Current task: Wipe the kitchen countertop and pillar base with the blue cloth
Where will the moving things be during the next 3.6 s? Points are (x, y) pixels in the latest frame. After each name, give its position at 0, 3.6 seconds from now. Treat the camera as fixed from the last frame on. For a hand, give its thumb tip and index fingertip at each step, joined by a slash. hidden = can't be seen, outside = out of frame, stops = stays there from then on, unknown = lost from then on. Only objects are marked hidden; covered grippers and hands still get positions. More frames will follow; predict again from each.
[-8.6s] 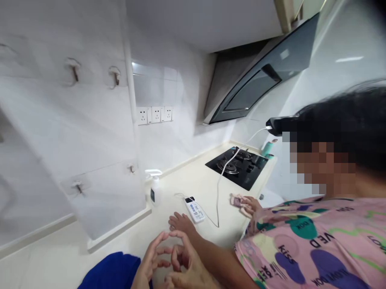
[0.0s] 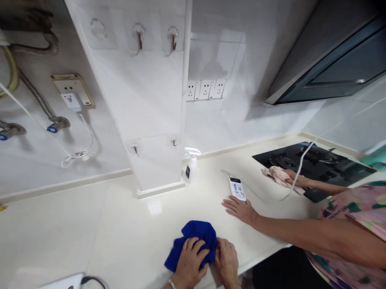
right hand: (220, 248)/(215, 241) (236, 197)/(224, 196)

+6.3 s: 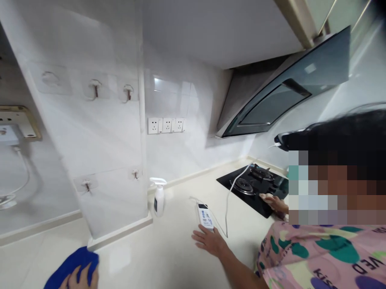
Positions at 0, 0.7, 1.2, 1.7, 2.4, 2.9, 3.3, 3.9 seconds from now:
blue cloth: hidden (142, 274) outside outside (66, 254) (73, 238) (66, 252) (57, 282)
right hand: (203, 229)/(194, 232) (212, 227)/(198, 229) (208, 230)/(194, 233) (206, 234)/(193, 234) (199, 243)/(194, 234) (204, 231)/(194, 230) (203, 229)/(191, 231) (221, 250)/(218, 252)

